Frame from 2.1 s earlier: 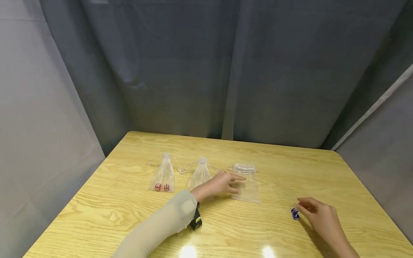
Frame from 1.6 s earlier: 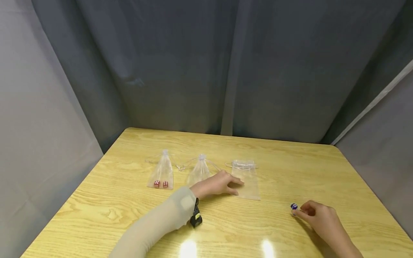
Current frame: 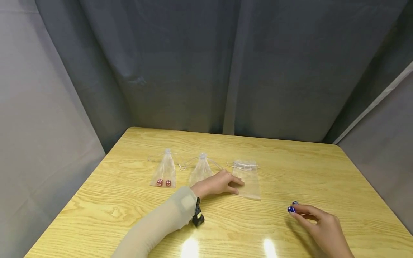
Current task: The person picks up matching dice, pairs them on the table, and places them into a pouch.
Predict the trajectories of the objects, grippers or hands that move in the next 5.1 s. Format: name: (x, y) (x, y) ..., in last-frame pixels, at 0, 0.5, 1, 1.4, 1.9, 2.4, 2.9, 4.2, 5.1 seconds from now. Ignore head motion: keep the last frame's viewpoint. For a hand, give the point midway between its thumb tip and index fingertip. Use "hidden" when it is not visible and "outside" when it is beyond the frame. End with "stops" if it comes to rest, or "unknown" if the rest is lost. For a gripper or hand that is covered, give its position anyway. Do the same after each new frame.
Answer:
blue die: (291, 209) (267, 209) (251, 214) (243, 223) stops
blue die: (296, 204) (296, 204) (296, 204) (296, 204) (296, 204) (296, 204) (296, 204) (296, 205) (264, 211)
right hand: (293, 209) (270, 207) (255, 213) (246, 222) (248, 219) (283, 197) (297, 200) (299, 203) (268, 210)

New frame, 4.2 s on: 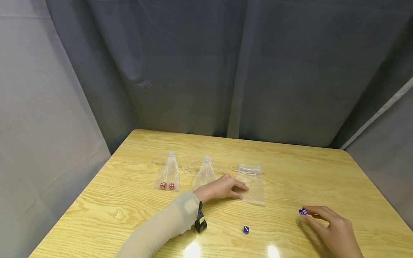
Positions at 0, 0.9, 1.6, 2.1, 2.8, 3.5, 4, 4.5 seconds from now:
blue die: (303, 211) (269, 218) (255, 230) stops
sheer white drawstring pouch: (250, 185) (250, 185) (250, 185) (252, 188) (253, 191) (250, 194) (249, 201) (250, 195)
left hand: (251, 192) (251, 192) (251, 192) (249, 194) (248, 192) (245, 190) (243, 200) (241, 200)
right hand: (306, 210) (273, 216) (258, 228) (259, 225) (269, 209) (268, 200) (258, 191) (261, 181)

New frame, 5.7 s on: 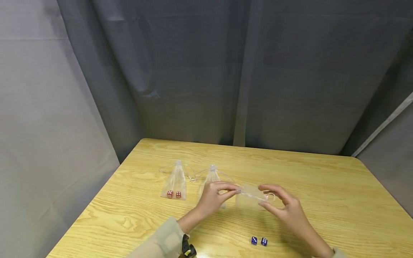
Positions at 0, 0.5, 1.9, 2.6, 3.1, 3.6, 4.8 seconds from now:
blue die: (264, 242) (264, 242) (264, 242) (264, 240) (268, 227) (265, 214) hidden
sheer white drawstring pouch: (252, 199) (250, 197) (252, 203) (252, 204) (252, 205) (253, 207) (254, 202)
left hand: (245, 189) (245, 193) (245, 200) (245, 201) (245, 202) (249, 205) (248, 199)
right hand: (265, 193) (266, 198) (274, 219) (266, 239) (270, 225) (270, 214) (276, 218)

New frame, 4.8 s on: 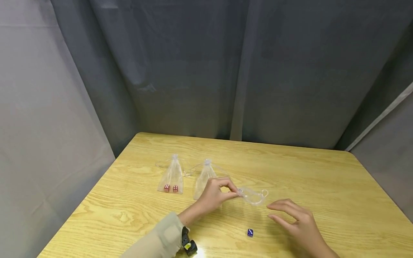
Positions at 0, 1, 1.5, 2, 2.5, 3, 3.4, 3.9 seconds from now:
blue die: (250, 233) (254, 231) (261, 214) (263, 207) (252, 201) (251, 203) stops
blue die: hidden (244, 196) (244, 197) (245, 200) (246, 203) stops
sheer white drawstring pouch: (250, 196) (251, 201) (251, 202) (254, 203) (257, 205) (252, 203) (247, 201) (246, 202)
left hand: (245, 193) (244, 195) (245, 196) (251, 198) (252, 196) (248, 194) (238, 186) (235, 193)
right hand: (272, 211) (256, 231) (267, 214) (267, 206) (277, 202) (271, 202) (267, 204) (267, 205)

